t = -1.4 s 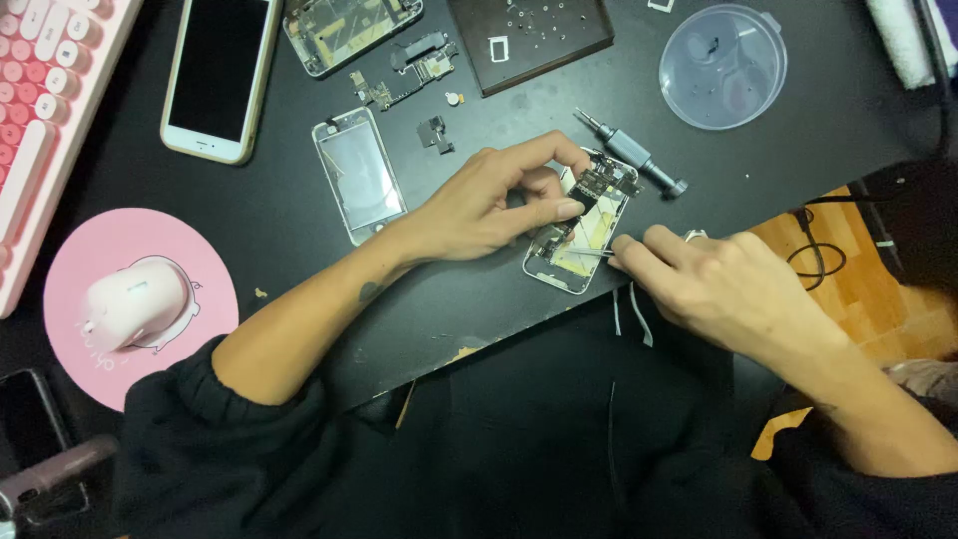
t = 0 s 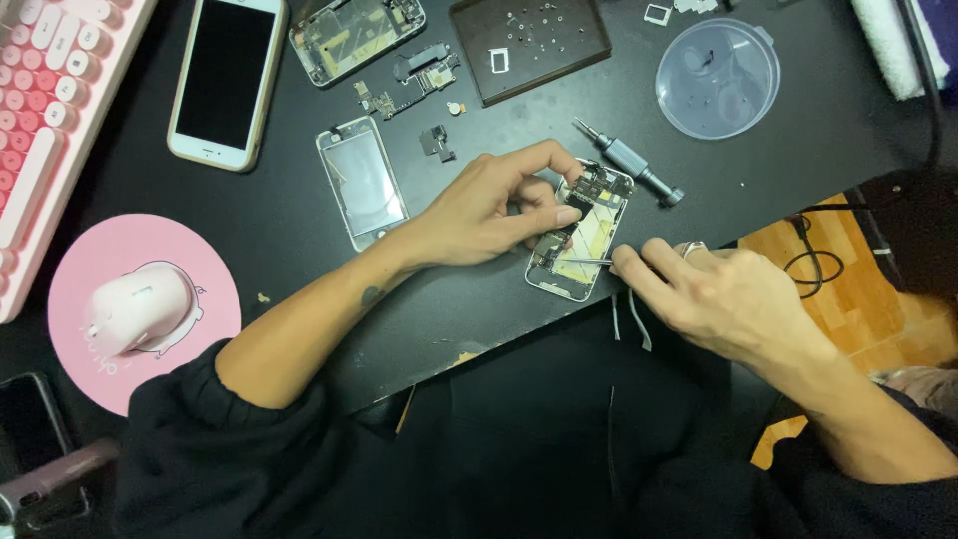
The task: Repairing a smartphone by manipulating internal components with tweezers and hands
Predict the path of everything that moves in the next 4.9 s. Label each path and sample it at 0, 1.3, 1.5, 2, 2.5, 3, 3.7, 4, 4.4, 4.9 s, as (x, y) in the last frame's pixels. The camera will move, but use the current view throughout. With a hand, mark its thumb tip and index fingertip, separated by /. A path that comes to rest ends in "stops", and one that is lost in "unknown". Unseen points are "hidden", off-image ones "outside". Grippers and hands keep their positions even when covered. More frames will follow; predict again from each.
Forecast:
phone logic board: (573, 207) (574, 206) (571, 206) (573, 206) (582, 209) (592, 215) (607, 230) (592, 194) (580, 178) (580, 178)
open phone chassis with yellowish interior: (581, 231) (584, 223) (583, 222) (585, 221) (588, 215) (586, 209) (593, 194) stops
metal tweezers: (608, 262) (614, 263) (615, 265) (613, 262) (617, 264) (616, 258) (622, 245) stops
left hand: (576, 216)/(573, 196) (577, 215)/(564, 193) (576, 213)/(564, 191) (576, 214)/(561, 187) (579, 221)/(580, 191) (581, 226)/(595, 202) (586, 226)/(601, 218) (581, 207)/(581, 184) (579, 190)/(578, 162) (579, 188)/(575, 161)
right hand: (647, 264)/(632, 256) (661, 280)/(638, 258) (663, 288)/(637, 260) (660, 285)/(636, 257) (664, 286)/(640, 258) (664, 273)/(640, 252) (670, 272)/(648, 244) (670, 270)/(645, 239) (666, 262)/(642, 236) (665, 259)/(641, 235)

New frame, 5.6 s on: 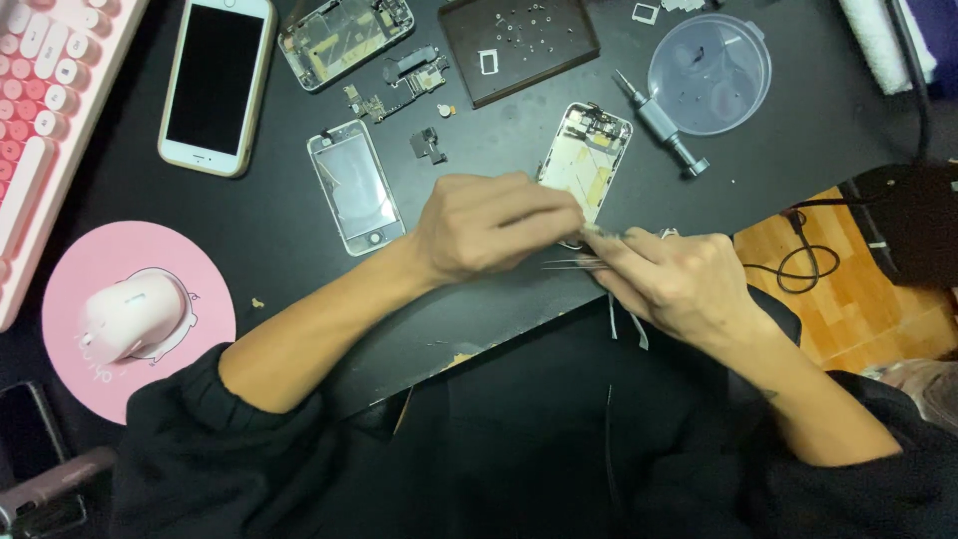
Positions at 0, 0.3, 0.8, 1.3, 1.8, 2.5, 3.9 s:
phone logic board: (593, 231) (575, 198) (549, 168) (559, 165) (557, 163) (609, 237) (617, 277)
open phone chassis with yellowish interior: (584, 171) (584, 171) (580, 177) (577, 183) stops
metal tweezers: (594, 264) (600, 268) (599, 250) (609, 225) (607, 227) (744, 372) (736, 438)
left hand: (570, 222)/(583, 221) (575, 200)/(582, 195) (557, 160)/(542, 144) (564, 162)/(558, 140) (559, 160)/(560, 136) (588, 225)/(561, 224) (603, 279)/(574, 267)
right hand: (604, 265)/(590, 242) (596, 256)/(580, 233) (578, 243)/(584, 225) (606, 228)/(635, 222) (603, 232)/(618, 213) (643, 297)/(671, 272) (648, 340)/(670, 331)

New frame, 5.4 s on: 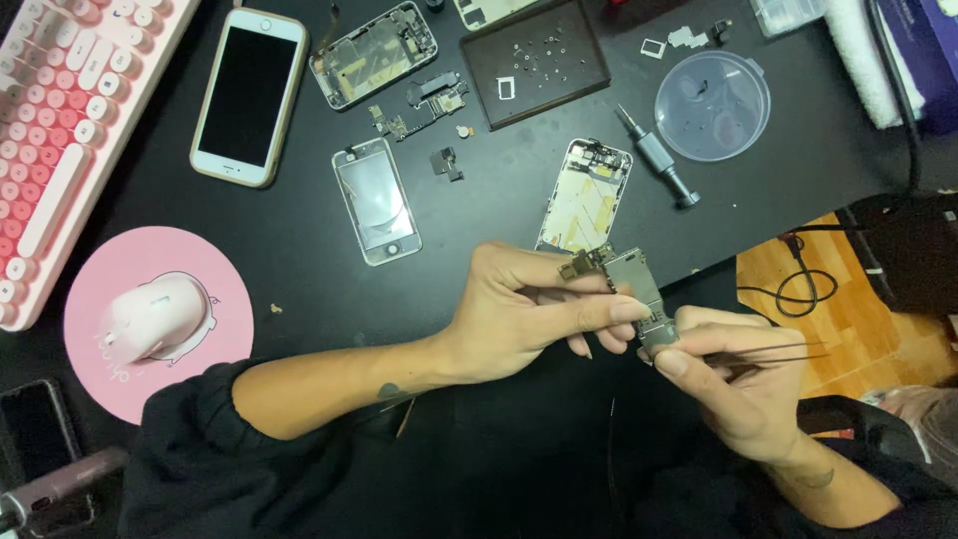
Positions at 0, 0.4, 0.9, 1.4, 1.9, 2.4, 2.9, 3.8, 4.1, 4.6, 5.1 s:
phone logic board: (633, 292) (636, 291) (640, 287) (639, 282) (640, 305) (652, 306) (654, 312) (595, 338) (590, 335) (594, 325) (586, 326)
metal tweezers: (756, 356) (752, 358) (755, 359) (746, 340) (728, 319) (752, 333) (768, 337) (697, 341) (682, 337) (700, 353) (702, 356)
left hand: (628, 314)/(635, 308) (621, 304)/(634, 301) (606, 269)/(620, 323) (597, 258)/(611, 322) (619, 310)/(657, 286) (630, 313)/(674, 288) (629, 313)/(649, 328) (616, 309)/(634, 262) (612, 297)/(633, 260) (623, 293)/(642, 251) (593, 256)/(627, 280)
right hand: (662, 356)/(654, 364) (662, 363)/(656, 374) (661, 370)/(657, 372) (660, 356)/(655, 355) (654, 370)/(666, 371) (658, 387)/(675, 375) (655, 396)/(675, 384) (629, 401)/(642, 403) (626, 401)/(626, 396) (621, 400)/(636, 404) (612, 399)/(627, 401)

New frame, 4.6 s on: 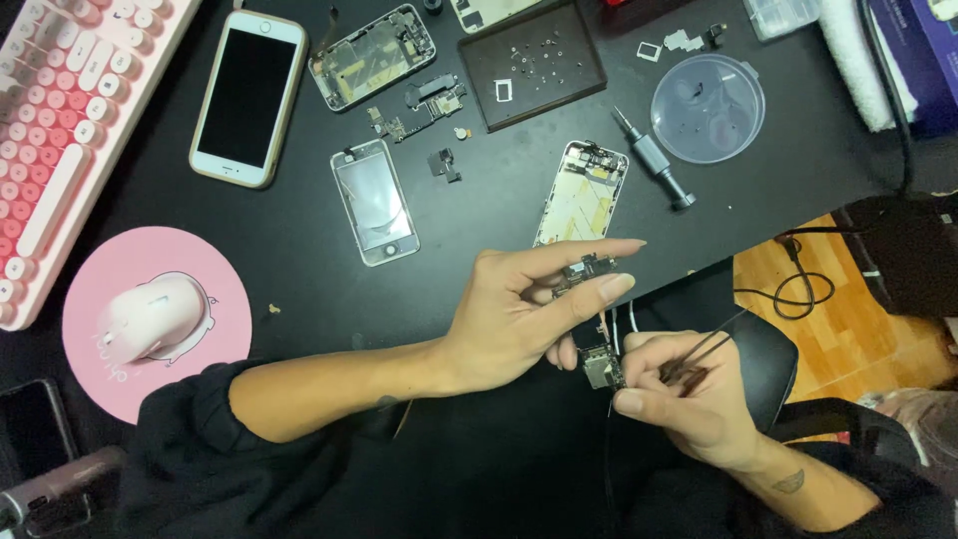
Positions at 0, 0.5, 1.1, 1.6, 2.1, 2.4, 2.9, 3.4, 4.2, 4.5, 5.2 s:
phone logic board: (590, 325) (582, 326) (592, 386) (586, 378) (584, 366) (584, 366) (583, 363) (579, 317) (616, 289) stops
metal tweezers: (695, 353) (696, 356) (731, 378) (710, 341) (701, 325) (703, 319) (700, 318) (685, 278) (646, 271) (639, 271) (636, 273)
left hand: (617, 293)/(636, 252) (588, 256)/(622, 280) (623, 355)/(666, 343) (627, 340)/(672, 347) (620, 322)/(668, 332) (623, 324)/(670, 333) (622, 319)/(667, 327) (609, 276)/(642, 288) (625, 292)/(617, 262) stops
right hand: (616, 399)/(631, 404) (608, 399)/(623, 401) (753, 383)/(741, 355) (718, 352)/(745, 336) (708, 326)/(739, 320) (714, 322)/(739, 318) (702, 319)/(736, 318) (693, 282)/(715, 275) (654, 278)/(669, 283) (646, 279)/(666, 288) (661, 280)/(668, 300)

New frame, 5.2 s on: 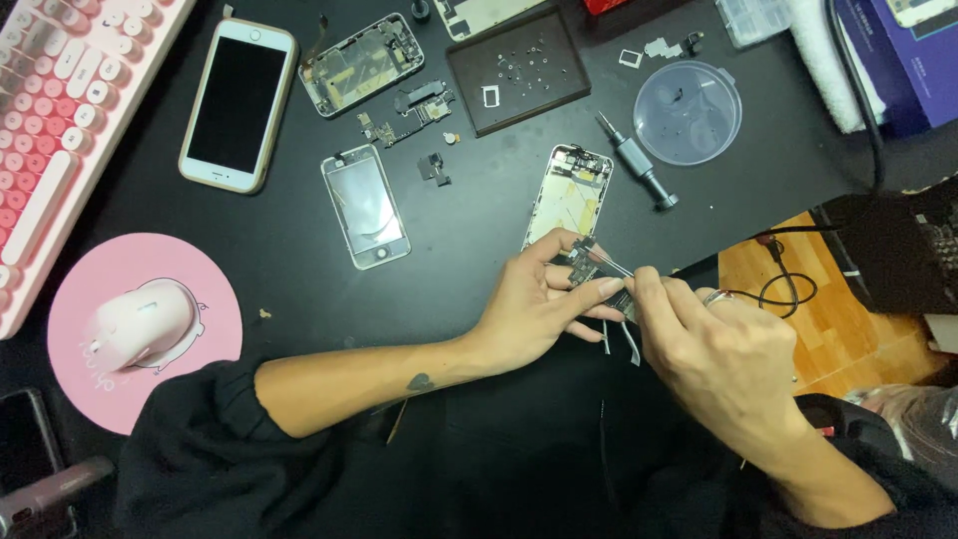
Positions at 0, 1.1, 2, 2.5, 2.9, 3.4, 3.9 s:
phone logic board: (605, 284) (605, 284) (603, 281) (603, 300) (628, 294) (666, 249) (777, 129)
metal tweezers: (626, 273) (625, 267) (647, 282) (655, 363) (679, 344) (714, 311) (792, 165)
left hand: (612, 285)/(603, 260) (614, 286)/(602, 263) (610, 284)/(606, 257) (591, 267)/(615, 278) (599, 274)/(623, 231) (566, 229)/(583, 183) (559, 188)/(543, 184)
right hand: (650, 278)/(657, 299) (631, 276)/(652, 281) (634, 294)/(649, 268) (621, 331)/(640, 289) (648, 313)/(663, 275) (703, 280)/(707, 248) (774, 155)/(809, 165)

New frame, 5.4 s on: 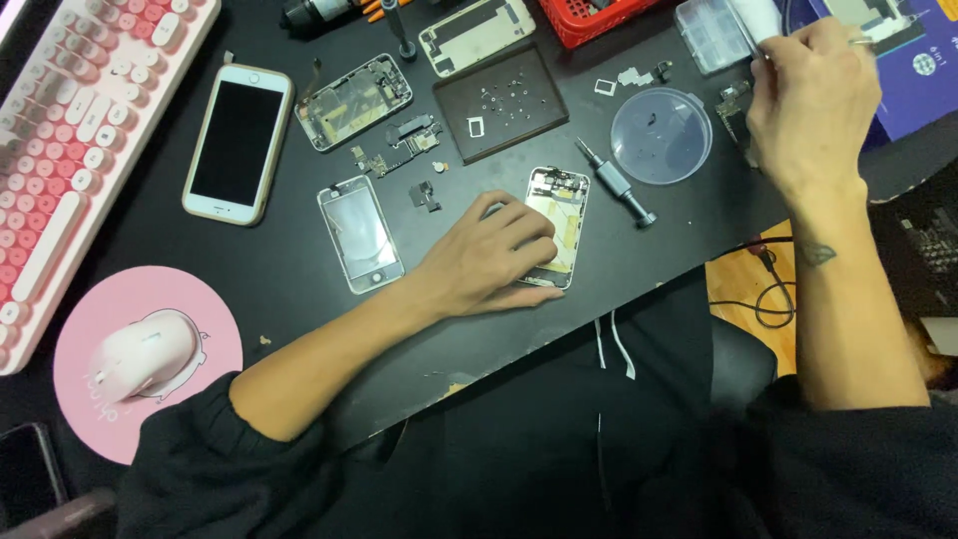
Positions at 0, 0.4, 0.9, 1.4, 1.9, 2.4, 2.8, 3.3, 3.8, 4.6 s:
metal tweezers: (762, 54) (764, 47) (765, 58) (757, 75) stops
silver precision screwdriver: (615, 181) (615, 181) (615, 181) (612, 178) (621, 190) (642, 275) (632, 257) (627, 263) (617, 264) hidden
left hand: (563, 293)/(540, 258) (565, 293)/(540, 257) (566, 294)/(541, 258) (526, 305)/(514, 263) (504, 307)/(544, 276) (575, 294)/(570, 254) (575, 294)/(575, 249) stops
right hand: (764, 63)/(765, 52) (754, 54)/(763, 44) (797, 32)/(793, 38) (593, 207)/(643, 199) (638, 204)/(647, 192) (670, 294)/(660, 258) (658, 276)/(651, 248) (653, 276)/(649, 253) (653, 277)/(633, 256) (627, 283)/(593, 265)

